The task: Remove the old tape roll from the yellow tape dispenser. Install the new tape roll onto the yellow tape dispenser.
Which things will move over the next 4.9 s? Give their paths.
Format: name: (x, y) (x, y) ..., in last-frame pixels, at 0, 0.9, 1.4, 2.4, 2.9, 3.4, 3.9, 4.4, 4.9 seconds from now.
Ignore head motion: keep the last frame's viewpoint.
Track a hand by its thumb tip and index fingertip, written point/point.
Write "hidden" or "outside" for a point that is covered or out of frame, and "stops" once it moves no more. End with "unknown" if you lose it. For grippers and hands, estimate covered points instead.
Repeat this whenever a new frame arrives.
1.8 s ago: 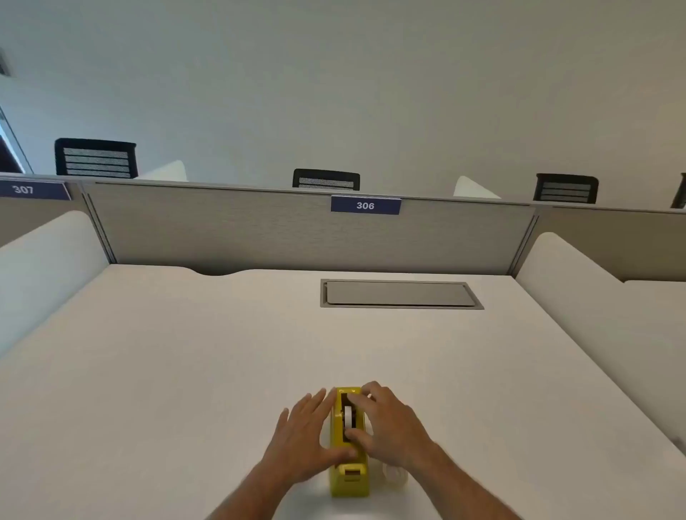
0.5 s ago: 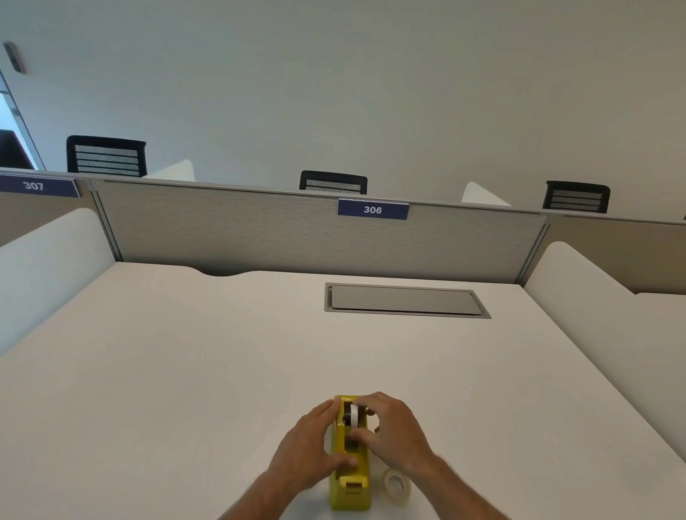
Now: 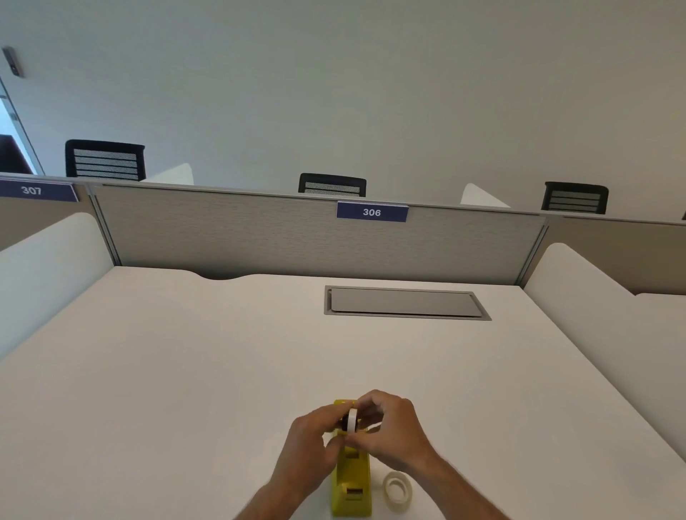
thin white tape roll: (352, 421) (352, 428) (353, 437) (400, 451) (401, 458) (401, 458) (401, 458) (401, 458) hidden
black dispenser spindle: (346, 422) (349, 428) (347, 428) (344, 427) (350, 430) (354, 432) (351, 435) (360, 441) (367, 442)
thick cream tape roll: (397, 490) (397, 490) (397, 490) (397, 490) (397, 490) (397, 490) (397, 490) (388, 464) (379, 442)
left hand: (343, 440)/(362, 402) (342, 427)/(358, 417) (345, 428)/(360, 426) (341, 434)/(340, 416) (348, 436)/(346, 415) (352, 438)/(356, 419) (350, 439)/(350, 423) (361, 446)/(357, 428) (368, 455)/(367, 434)
right hand: (344, 442)/(352, 414) (350, 441)/(351, 415) (350, 441)/(350, 430) (400, 443)/(406, 449) (388, 439)/(392, 426) (349, 444)/(345, 416) (382, 489)/(375, 455) (382, 488)/(381, 451) (373, 457)/(374, 433)

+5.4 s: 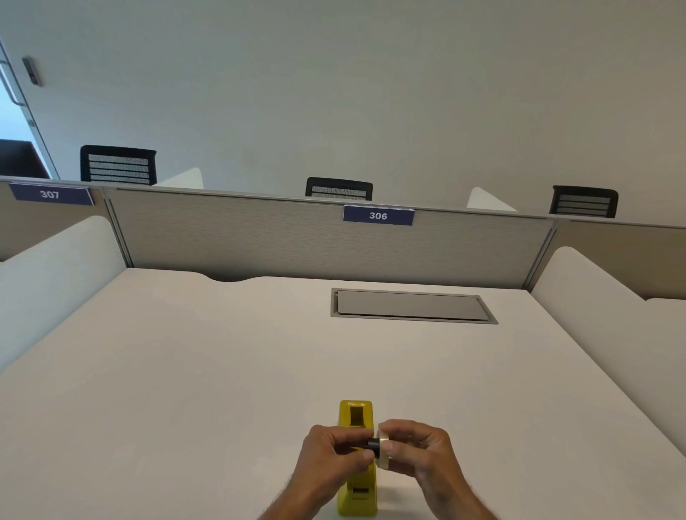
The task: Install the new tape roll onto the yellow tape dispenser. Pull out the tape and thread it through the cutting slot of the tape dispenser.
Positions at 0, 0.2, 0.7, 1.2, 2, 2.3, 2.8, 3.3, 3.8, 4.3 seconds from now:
black dispenser spindle: (373, 447) (372, 445) (367, 445) (357, 430) (356, 427) (356, 429) stops
thick cream tape roll: (383, 449) (382, 447) (373, 447) (363, 429) (362, 426) (361, 428) stops
left hand: (371, 458)/(375, 433) (369, 456)/(372, 432) (367, 454)/(374, 433) (349, 443)/(355, 413) (359, 449)/(343, 397) (360, 448)/(344, 397) (357, 452)/(345, 403) (357, 441)/(353, 406) (362, 441)/(355, 409) (365, 438)/(358, 410)
right hand: (380, 447)/(378, 434) (378, 447)/(377, 433) (366, 469)/(369, 435) (355, 449)/(361, 417) (357, 444)/(357, 413) (354, 442)/(354, 409) (351, 448)/(352, 414) (352, 443)/(350, 417) (354, 432)/(350, 420) (359, 426)/(351, 416)

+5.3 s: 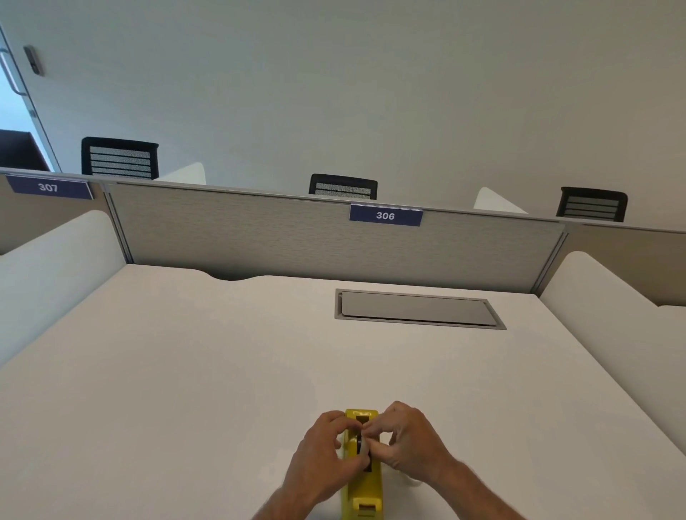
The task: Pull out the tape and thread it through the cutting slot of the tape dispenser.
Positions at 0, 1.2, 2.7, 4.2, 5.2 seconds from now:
left hand: (377, 451)/(367, 424) (379, 455)/(367, 421) (374, 464)/(365, 427) stops
right hand: (363, 442)/(358, 433) (362, 452)/(360, 434) (362, 439)/(360, 434) (358, 457)/(356, 434) (360, 451)/(357, 431)

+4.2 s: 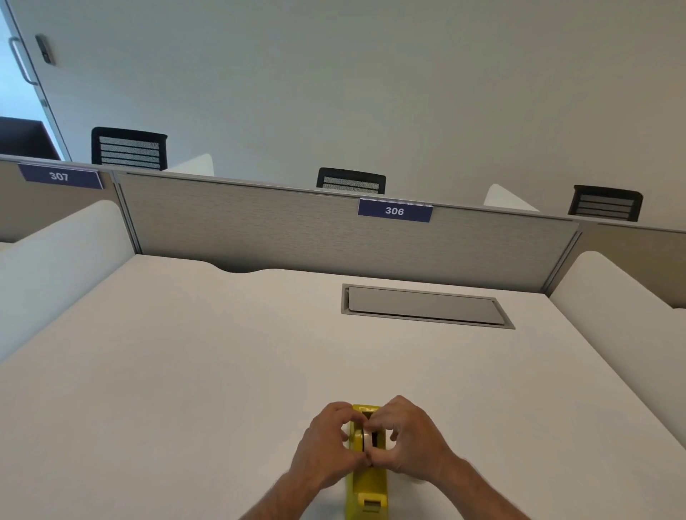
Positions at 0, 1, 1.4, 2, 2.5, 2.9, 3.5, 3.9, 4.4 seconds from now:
right hand: (363, 453)/(361, 430) (366, 447)/(363, 427) (366, 446)/(360, 431) (367, 434)/(359, 428) (363, 446)/(360, 428) (366, 437)/(360, 426) (367, 429)/(363, 429) (369, 443)/(363, 437) (368, 441)/(369, 437)

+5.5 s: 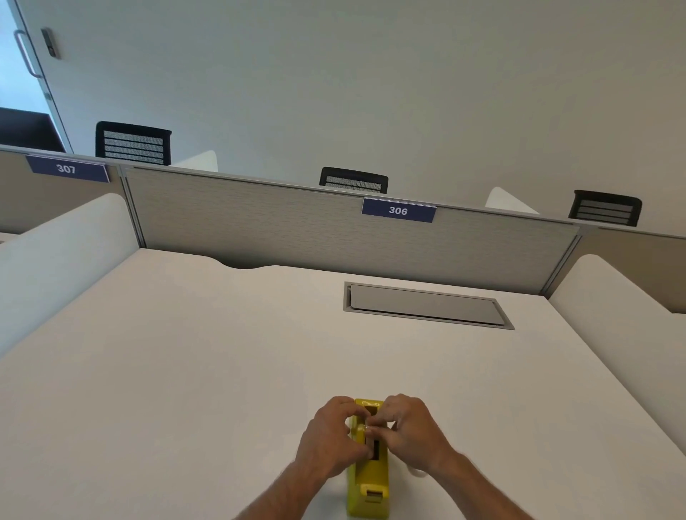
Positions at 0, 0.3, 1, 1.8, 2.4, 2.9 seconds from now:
left hand: (379, 454)/(371, 416) (377, 453)/(371, 413) (369, 475)/(364, 399) stops
right hand: (366, 430)/(361, 423) (368, 421)/(368, 422) (373, 425)/(375, 430) (368, 466)/(370, 468) (370, 491)/(371, 487) (370, 494)/(372, 488)

